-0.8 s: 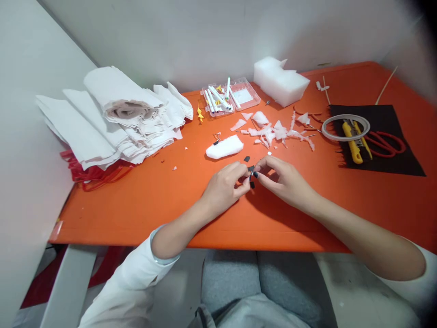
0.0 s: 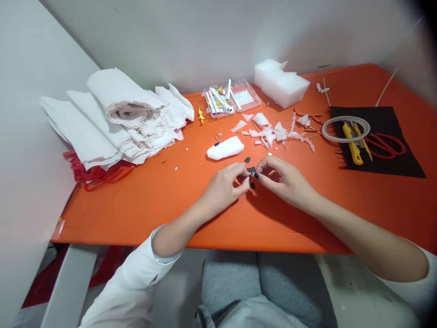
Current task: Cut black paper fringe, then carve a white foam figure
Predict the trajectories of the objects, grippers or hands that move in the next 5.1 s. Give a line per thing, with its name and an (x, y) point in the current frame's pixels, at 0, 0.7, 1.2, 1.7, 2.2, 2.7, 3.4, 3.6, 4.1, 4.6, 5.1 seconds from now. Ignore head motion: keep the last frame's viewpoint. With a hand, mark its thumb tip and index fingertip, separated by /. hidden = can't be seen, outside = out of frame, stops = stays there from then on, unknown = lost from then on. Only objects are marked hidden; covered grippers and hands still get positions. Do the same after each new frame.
small black paper piece: (251, 170) (252, 170) (252, 171) (256, 174) (257, 179) (256, 176) (253, 170) stops
left hand: (248, 180)/(247, 183) (250, 178)/(249, 181) (251, 176)/(249, 179) (256, 176)/(252, 180) (258, 182)/(254, 184) (256, 178)/(252, 181) (254, 174)/(250, 174) (252, 173)/(250, 174) (250, 172)/(248, 177) (250, 172)/(248, 177) (218, 154)/(211, 149)
right hand: (260, 177)/(259, 177) (256, 174)/(259, 174) (263, 166)/(263, 169) (286, 143)/(288, 144) (260, 177)/(256, 177) (260, 181)/(254, 174) (262, 171)/(257, 169) (261, 171)/(256, 169) (256, 174)/(255, 171) (257, 170)/(257, 171) (261, 167)/(261, 171)

